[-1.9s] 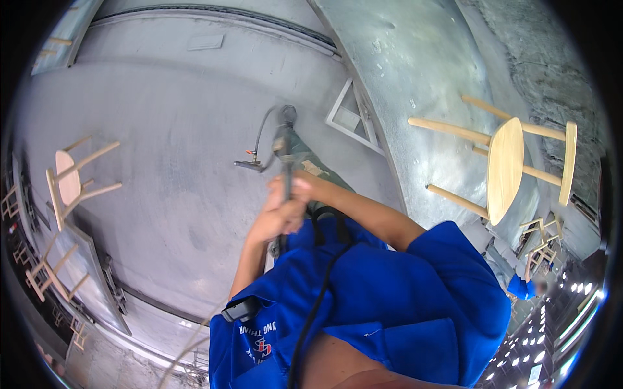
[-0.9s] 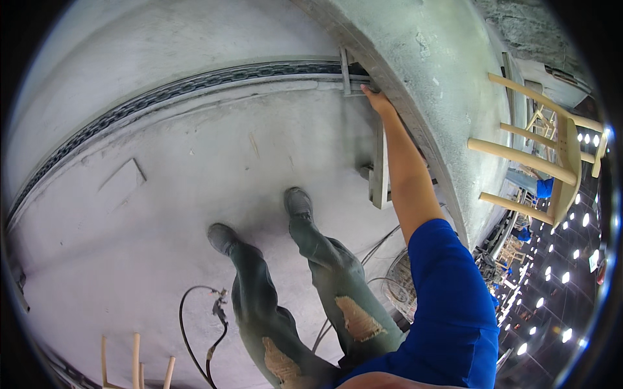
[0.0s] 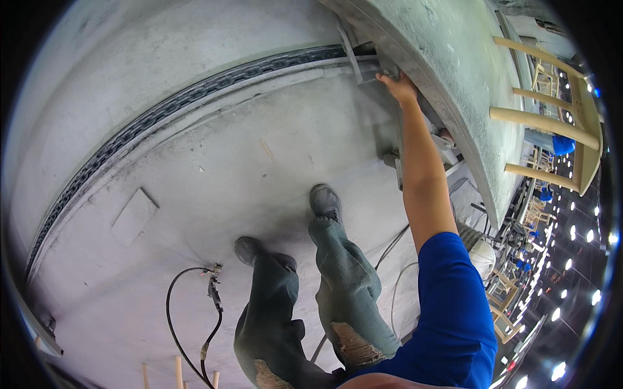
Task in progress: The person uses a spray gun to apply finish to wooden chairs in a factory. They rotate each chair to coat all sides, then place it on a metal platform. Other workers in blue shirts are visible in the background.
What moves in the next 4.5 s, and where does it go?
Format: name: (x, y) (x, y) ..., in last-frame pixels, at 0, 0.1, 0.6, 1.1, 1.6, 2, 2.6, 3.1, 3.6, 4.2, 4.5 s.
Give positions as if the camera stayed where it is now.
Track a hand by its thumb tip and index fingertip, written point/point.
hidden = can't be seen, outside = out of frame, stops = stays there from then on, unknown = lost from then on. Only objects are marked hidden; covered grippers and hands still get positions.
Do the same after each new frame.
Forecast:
metal spray gun with hose: (213, 286) (215, 287) (216, 285) (206, 302) (215, 333) (257, 386) outside outside (353, 373) (512, 297) (549, 260)
metal platform cart: (462, 83) (465, 85) (456, 91) (417, 106) (396, 117) stops
left hand: outside outside outside outside outside outside outside outside outside (495, 334)/(490, 339) (549, 284)/(545, 285)
right hand: (376, 76)/(398, 65) (375, 79)/(398, 69) (345, 83)/(378, 71) (258, 108)/(296, 87) (173, 185)/(187, 155) (313, 355)/(320, 342) outside (452, 368)/(447, 362) outside (498, 317)/(494, 313) (532, 269)/(527, 262)

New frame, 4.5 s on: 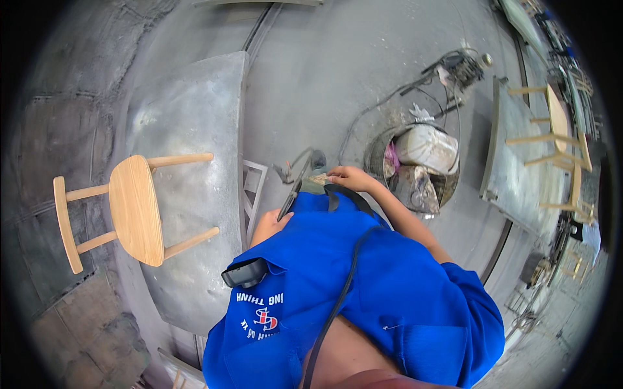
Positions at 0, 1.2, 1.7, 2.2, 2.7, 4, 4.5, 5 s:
metal spray gun with hose: (316, 160) hidden (313, 26) hidden hidden outside outside outside
left hand: (291, 212)/(285, 219) (358, 23)/(351, 42) (334, 32)/(331, 45) (325, 21)/(324, 34) (362, 4)/(356, 10) outside outside outside
right hand: (329, 179)/(327, 175) (332, 19)/(329, 18) (303, 23)/(298, 22) (303, 34)/(298, 33) (316, 51)/(318, 49) outside/(400, 1) outside outside

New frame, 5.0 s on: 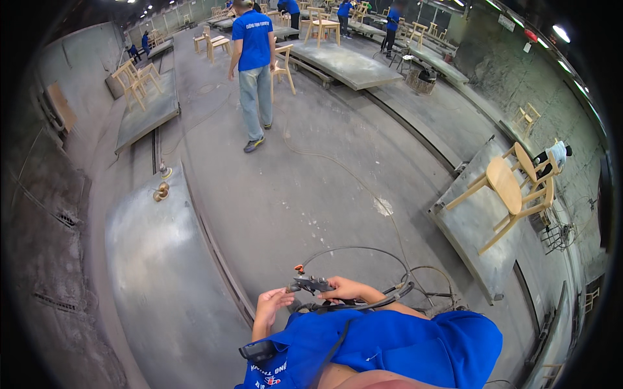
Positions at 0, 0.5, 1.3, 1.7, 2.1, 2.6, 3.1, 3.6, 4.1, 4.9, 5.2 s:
metal spray gun with hose: (311, 285) (279, 250) (299, 180) (306, 183) (312, 186) (296, 163) (260, 152) (237, 182) (211, 218) (171, 226) (188, 203)
left hand: (282, 290)/(288, 289) (258, 258)/(261, 259) (247, 258)/(247, 263) (240, 230)/(243, 234) (231, 189)/(230, 195) (232, 222)/(231, 226) (260, 231)/(267, 235) (279, 246)/(286, 249) (295, 233)/(297, 232) (248, 227)/(236, 246) (244, 242)/(257, 259)
right hand: (318, 298)/(323, 298) (281, 259)/(291, 264) (298, 187)/(303, 192) (331, 210)/(334, 212) (308, 186)/(311, 189) (296, 164)/(300, 166) (261, 156)/(266, 156) (229, 197)/(231, 193) (217, 216)/(218, 208) (173, 216)/(182, 213) (190, 191)/(197, 184)

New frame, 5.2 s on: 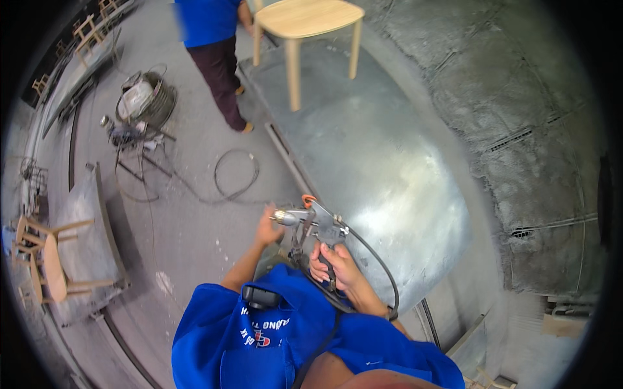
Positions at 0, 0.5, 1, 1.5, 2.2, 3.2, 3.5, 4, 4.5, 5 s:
metal spray gun with hose: (321, 224) (302, 250) (346, 215) (348, 188) (289, 139) (313, 136) (314, 155) (394, 142) (380, 152) (346, 112)
light wooden chair: (307, 19) (307, 19) (307, 19) (307, 19) (307, 19) (307, 19) (307, 19) (400, 47) (400, 46) (379, 50)
left hand: (284, 226)/(270, 206) (295, 242)/(289, 225) (220, 243)/(215, 247) (233, 297)/(230, 303) (205, 191)/(201, 188) (322, 59)/(328, 62) (360, 48)/(364, 50) (361, 5)/(360, 21) (367, 38)/(358, 31) (327, 65)/(327, 64)
right hand: (322, 243)/(314, 257) (315, 272)/(312, 288) (340, 235)/(339, 241) (353, 198)/(337, 198) (299, 135)/(281, 142) (325, 135)/(314, 140) (320, 155)/(314, 159) (399, 145)/(390, 144) (389, 155)/(381, 153) (355, 111)/(348, 114)

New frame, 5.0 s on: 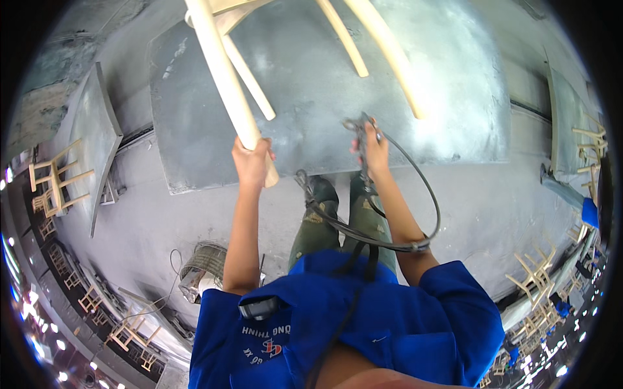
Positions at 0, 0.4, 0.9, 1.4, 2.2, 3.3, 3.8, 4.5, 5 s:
metal spray gun with hose: (362, 133) (293, 88) (294, 77) (317, 84) (362, 139) (494, 49) (104, 362) (509, 301) (464, 273)
light wooden chair: (248, 19) (242, 36) (239, 17) (239, 14) (207, 16) (229, 21) (193, 59) (178, 294) (376, 382)
left hand: (267, 143)/(259, 136) (260, 144)/(254, 135) (260, 145)/(250, 137) (252, 140)/(245, 133) (247, 149)/(240, 144) (260, 195)/(248, 187) (271, 198)/(258, 189) (245, 223)/(215, 205) (261, 266)/(231, 242)
right hand: (371, 123)/(362, 126) (304, 77)/(293, 86) (294, 83)/(298, 71) (321, 94)/(326, 76) (354, 169)/(369, 126) (526, 75)/(491, 33) outside/(53, 316) (522, 320)/(509, 288) (481, 287)/(463, 261)

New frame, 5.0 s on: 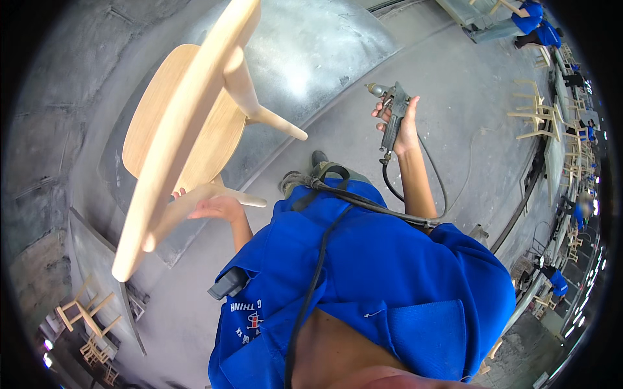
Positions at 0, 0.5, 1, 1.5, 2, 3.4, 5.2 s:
metal spray gun with hose: (394, 105) (378, 106) (376, 39) (353, 99) (295, 151) (448, 111) (465, 56)
light wooden chair: (190, 126) (192, 97) (212, 48) stops
left hand: (198, 204)/(177, 205) (199, 189)/(186, 190) (294, 154)/(297, 157) (291, 204)/(299, 209) (274, 242)/(269, 233) (143, 172)/(123, 160) (352, 124)/(349, 124)
right hand: (421, 99)/(384, 99) (402, 90)/(368, 103) (412, 30)/(364, 44) (363, 82)/(347, 97) (304, 129)/(289, 149) (485, 115)/(433, 92) (501, 67)/(452, 55)

